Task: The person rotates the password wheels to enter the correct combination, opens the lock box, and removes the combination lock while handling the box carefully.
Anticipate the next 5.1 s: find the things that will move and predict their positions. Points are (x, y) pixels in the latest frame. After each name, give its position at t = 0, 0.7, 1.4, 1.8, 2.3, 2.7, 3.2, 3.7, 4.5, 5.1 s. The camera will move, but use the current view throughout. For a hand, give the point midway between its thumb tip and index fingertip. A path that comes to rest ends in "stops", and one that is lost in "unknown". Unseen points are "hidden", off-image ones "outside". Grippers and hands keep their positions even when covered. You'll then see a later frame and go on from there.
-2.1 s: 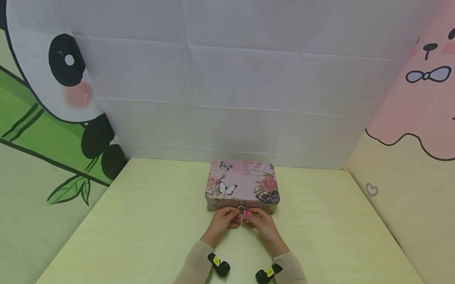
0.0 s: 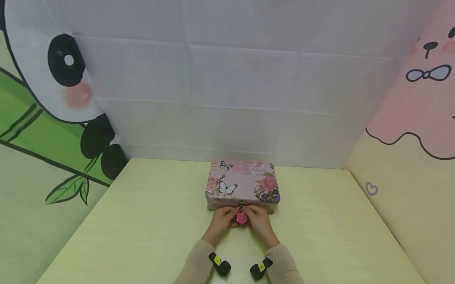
right hand: (237, 208) (238, 208) (238, 208) (239, 209) (241, 211) (242, 211) (243, 212) stops

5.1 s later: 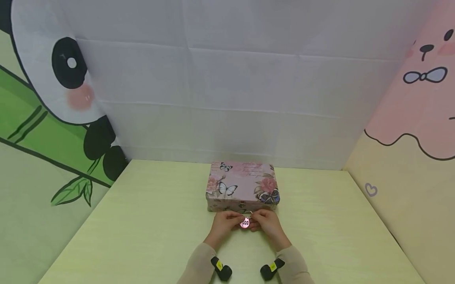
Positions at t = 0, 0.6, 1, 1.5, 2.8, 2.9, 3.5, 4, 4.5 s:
pink combination padlock: (245, 222) (250, 224) (254, 228) (260, 233) (274, 245) (275, 246) (281, 250) (286, 254) (289, 258)
left hand: (237, 217) (242, 218) (246, 222) (252, 227) (265, 240) (266, 241) (272, 245) (276, 249) (279, 253)
right hand: (244, 215) (248, 217) (252, 220) (257, 225) (271, 237) (272, 238) (278, 242) (283, 245) (285, 248)

